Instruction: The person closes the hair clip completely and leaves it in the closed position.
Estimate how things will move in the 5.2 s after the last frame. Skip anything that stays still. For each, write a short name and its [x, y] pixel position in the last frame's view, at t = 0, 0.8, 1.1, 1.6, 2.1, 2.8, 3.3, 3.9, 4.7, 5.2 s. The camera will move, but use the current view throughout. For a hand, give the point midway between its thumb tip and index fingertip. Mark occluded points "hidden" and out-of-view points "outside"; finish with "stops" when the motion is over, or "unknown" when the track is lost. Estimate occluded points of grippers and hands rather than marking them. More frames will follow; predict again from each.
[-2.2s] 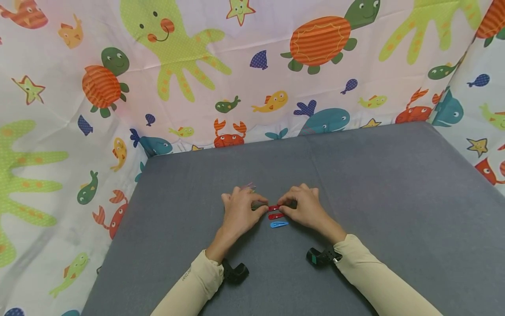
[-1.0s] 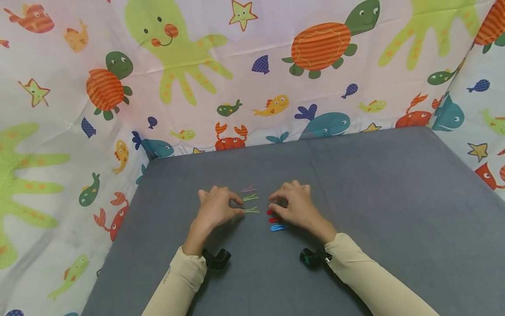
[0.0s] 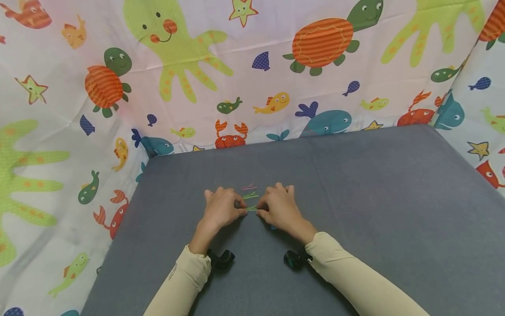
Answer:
light green snap hair clip: [252, 209] [261, 203] [264, 200] [264, 198] [265, 198] [267, 197] [267, 200] stops
left hand: [250, 210] [259, 204] [261, 202] [263, 200] [264, 200] [267, 198] stops
right hand: [259, 211] [269, 204] [271, 202] [271, 195] [270, 198] [272, 198] [272, 201] stops

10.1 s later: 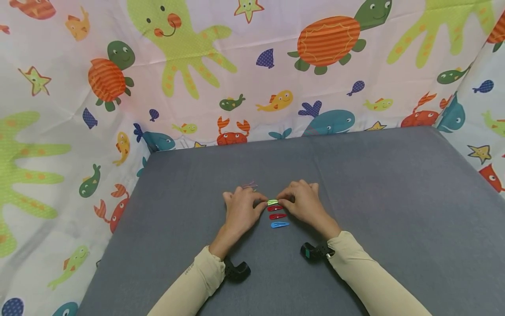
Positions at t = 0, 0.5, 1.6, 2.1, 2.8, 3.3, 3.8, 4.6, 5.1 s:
light green snap hair clip: [254, 194] [254, 194] [254, 194] [254, 194] [252, 194] [253, 193] [259, 189] [264, 189] [267, 190]
left hand: [270, 201] [270, 201] [249, 191] [247, 193] [248, 195] [250, 195] [256, 190] [263, 191] [265, 192]
right hand: [279, 200] [279, 200] [270, 193] [264, 193] [258, 195] [260, 193] [266, 190] [272, 192] [273, 192]

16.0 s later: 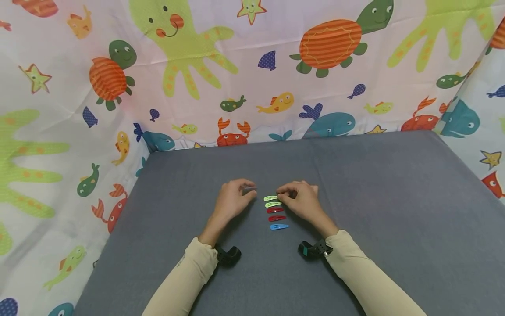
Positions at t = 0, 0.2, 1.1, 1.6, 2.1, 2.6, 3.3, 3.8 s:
left hand: [258, 189] [255, 187] [248, 186] stops
right hand: [279, 194] [279, 194] [269, 187] [266, 187] [261, 187] stops

